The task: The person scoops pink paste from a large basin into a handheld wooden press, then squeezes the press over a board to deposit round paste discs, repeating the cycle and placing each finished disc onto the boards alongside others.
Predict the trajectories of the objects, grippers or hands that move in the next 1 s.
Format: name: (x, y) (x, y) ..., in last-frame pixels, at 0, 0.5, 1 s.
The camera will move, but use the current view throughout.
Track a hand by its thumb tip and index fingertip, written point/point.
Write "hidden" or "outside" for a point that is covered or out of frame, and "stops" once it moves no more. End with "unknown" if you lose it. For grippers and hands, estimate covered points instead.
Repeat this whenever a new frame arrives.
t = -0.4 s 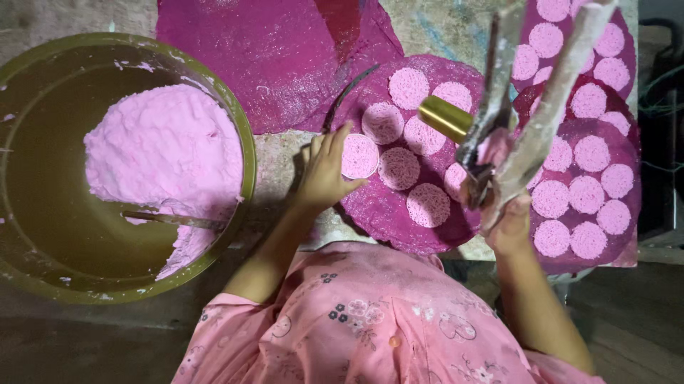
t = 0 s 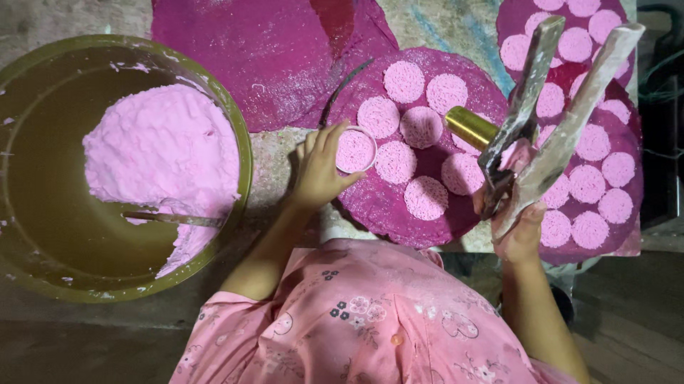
wooden press with brass cylinder: (524, 147) (543, 167) (506, 152)
small white ring mold: (354, 149) (379, 203) (370, 195)
left hand: (366, 178)/(345, 119) (388, 240)/(371, 164) (334, 181)/(328, 151)
right hand: (546, 214)/(499, 176) (561, 233)/(513, 191) (530, 208)/(480, 184)

